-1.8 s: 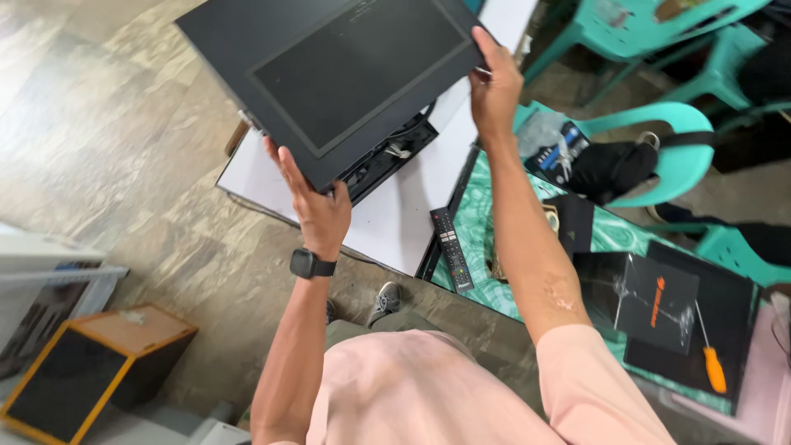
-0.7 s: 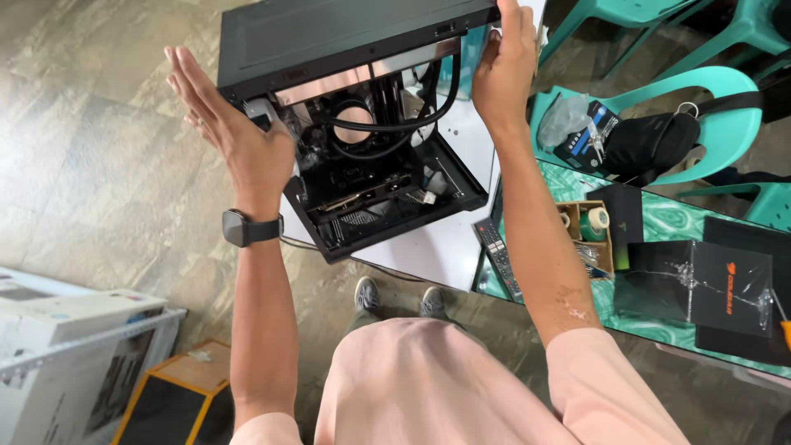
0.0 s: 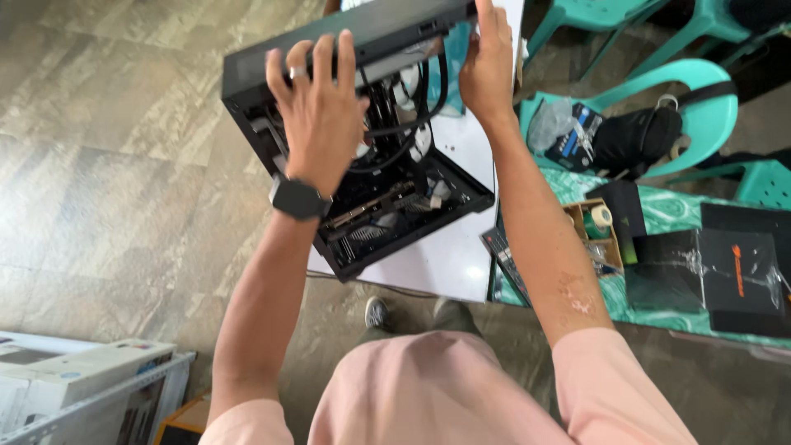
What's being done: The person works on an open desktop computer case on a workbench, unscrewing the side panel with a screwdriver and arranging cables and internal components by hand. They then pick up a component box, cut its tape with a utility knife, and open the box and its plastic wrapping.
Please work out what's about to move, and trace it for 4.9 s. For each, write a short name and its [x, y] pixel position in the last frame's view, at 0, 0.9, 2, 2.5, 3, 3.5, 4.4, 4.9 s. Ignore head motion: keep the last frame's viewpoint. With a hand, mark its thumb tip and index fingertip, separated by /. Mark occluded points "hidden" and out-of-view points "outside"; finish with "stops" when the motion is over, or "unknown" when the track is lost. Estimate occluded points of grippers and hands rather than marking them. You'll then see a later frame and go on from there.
black desktop computer case: [365, 133] [363, 139] [363, 136] [360, 133] [353, 126] [352, 121] stops
left hand: [361, 105]/[341, 36] [352, 63]/[345, 45] [392, 66]/[373, 32] [411, 56]/[376, 52] [388, 45]/[374, 29] [364, 11]/[366, 13] [353, 13]/[368, 16] [366, 23]/[375, 21]
right hand: [476, 39]/outside [400, 114]/[402, 105] [395, 120]/[404, 123] [395, 123]/[396, 118] [397, 119]/[403, 122] [391, 113]/[397, 116] [393, 122]/[398, 124] [401, 123]/[403, 119]

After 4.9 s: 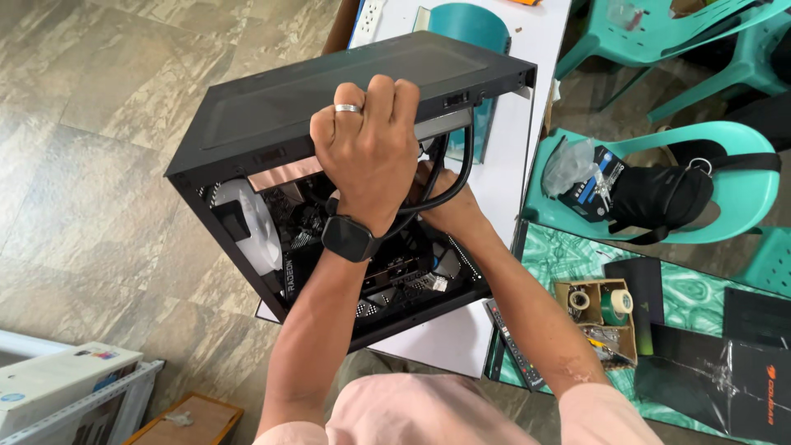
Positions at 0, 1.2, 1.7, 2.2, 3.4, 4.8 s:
left hand: [382, 101]/[395, 102] [399, 115]/[424, 99] [396, 120]/[425, 108] [401, 125]/[429, 110] [413, 125]/[440, 116] [420, 136]/[449, 124]
right hand: [411, 186]/[414, 180] [412, 203]/[415, 189] [414, 204]/[417, 189] [419, 208]/[421, 201] [421, 211]/[425, 203] [433, 219]/[442, 199]

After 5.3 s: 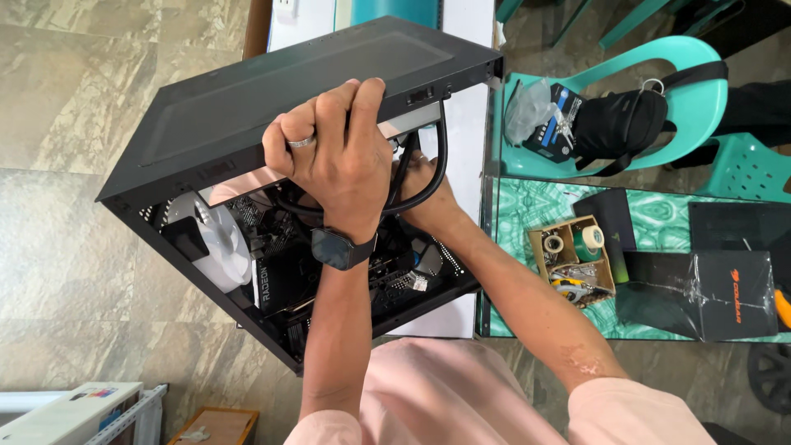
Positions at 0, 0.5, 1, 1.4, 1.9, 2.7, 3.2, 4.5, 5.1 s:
black desktop computer case: [309, 192] [318, 190] [316, 195] [307, 193] [307, 195] [321, 198] [326, 208] [332, 213] [333, 213]
left hand: [347, 105]/[373, 84] [362, 114]/[386, 94] [359, 101]/[385, 84] [359, 101]/[384, 87] [351, 97]/[374, 79] [273, 128]/[296, 102] [280, 128]/[304, 105] [280, 108]/[300, 85] [281, 102]/[299, 83]
right hand: [394, 187]/[398, 177] [386, 190]/[388, 178] [396, 187]/[405, 189] [395, 215]/[405, 193] [384, 214]/[388, 200] [399, 190]/[403, 156] [400, 155]/[395, 140] [363, 122]/[371, 126] [377, 161]/[388, 168]

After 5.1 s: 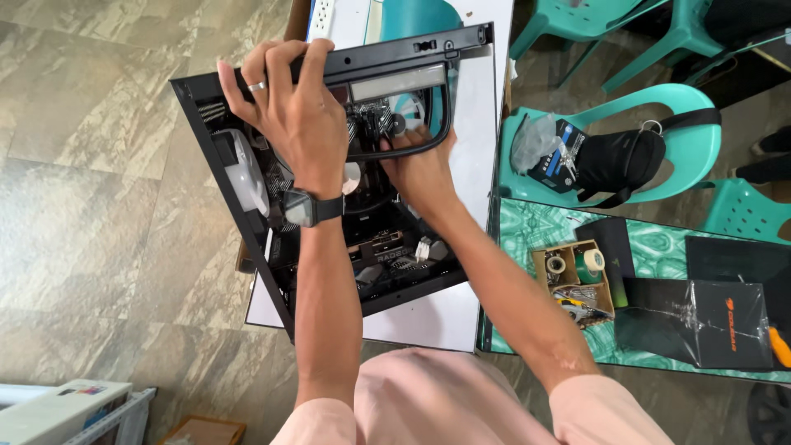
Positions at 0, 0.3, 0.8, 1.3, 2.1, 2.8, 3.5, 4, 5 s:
black desktop computer case: [344, 179] [340, 179] [334, 184] [334, 178] [321, 170] [334, 169] [337, 171] [341, 184] [341, 189]
black RAM stick with white label: hidden [413, 184] [551, 279] [506, 253] [499, 232] stops
left hand: [308, 70]/[327, 50] [312, 73]/[334, 56] [292, 84]/[314, 47] [289, 95]/[309, 53] [313, 61]/[328, 47] [314, 75]/[339, 50] [367, 85]/[341, 53] [397, 67]/[389, 31] [405, 85]/[407, 56]
right hand: [387, 148]/[398, 156] [421, 193]/[427, 187] [592, 248]/[578, 250] [512, 220]/[511, 223] [467, 254]/[468, 250] [402, 165]/[415, 159] [400, 169]/[411, 173] [406, 178]/[410, 177] [405, 192]/[405, 183]

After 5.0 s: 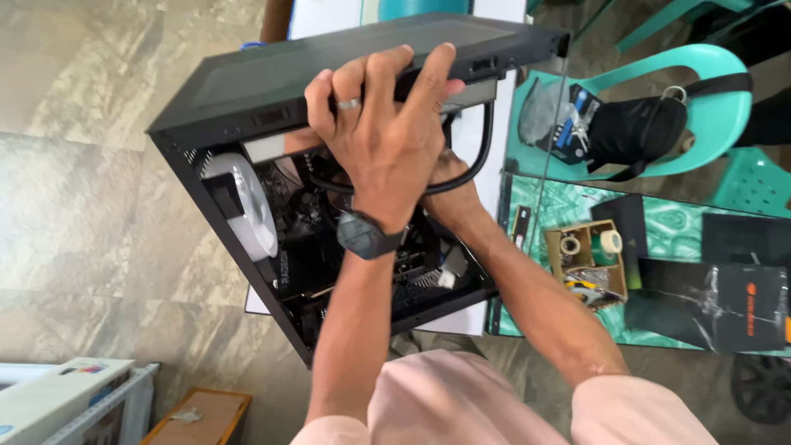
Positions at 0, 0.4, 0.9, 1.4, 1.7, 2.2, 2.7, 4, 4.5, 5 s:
black desktop computer case: [352, 185] [358, 188] [357, 180] [364, 190] [366, 192] [360, 196] [358, 202] [350, 228] [350, 220] [352, 216]
left hand: [435, 79]/[440, 47] [451, 97]/[455, 65] [460, 97]/[457, 67] [463, 82]/[464, 53] [459, 84]/[467, 52] [436, 71]/[449, 46] [438, 81]/[455, 50] [363, 118]/[386, 93] [378, 101]/[379, 85] [411, 149]/[417, 145]
right hand: [416, 180]/[416, 170] [422, 187]/[421, 171] [419, 177]/[421, 168] [427, 175]/[422, 166] [423, 177]/[420, 168] [425, 181]/[428, 176] [424, 186]/[425, 183] [445, 350]/[423, 326] [457, 331]/[439, 319] [458, 333]/[444, 300]

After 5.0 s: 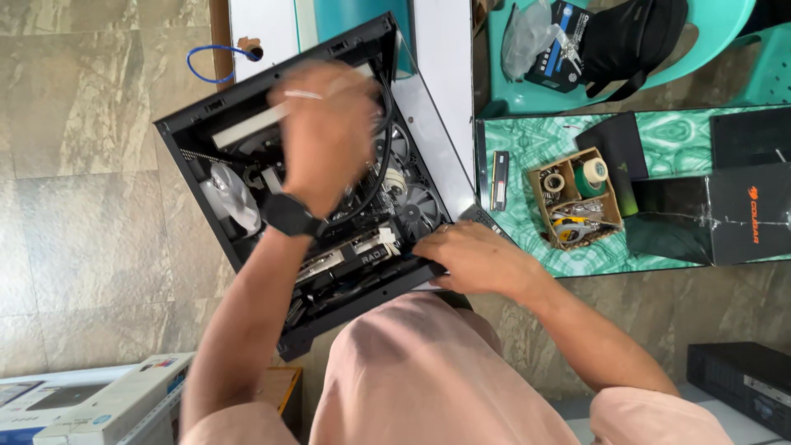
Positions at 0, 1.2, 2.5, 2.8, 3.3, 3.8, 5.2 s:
black desktop computer case: [315, 192] [318, 189] [352, 194] [358, 198] [364, 205] [365, 208] [377, 210]
left hand: [357, 115]/[361, 110] [388, 177]/[420, 152] [398, 149]/[389, 60] [407, 140]/[394, 57] [396, 117]/[398, 53] [402, 125]/[411, 58] [420, 139]/[444, 83]
right hand: [435, 282]/[418, 254] [422, 215]/[423, 207] [392, 167]/[391, 151] [393, 178]/[392, 159] [412, 193]/[410, 187] [410, 191]/[415, 186] [422, 206]/[426, 203]

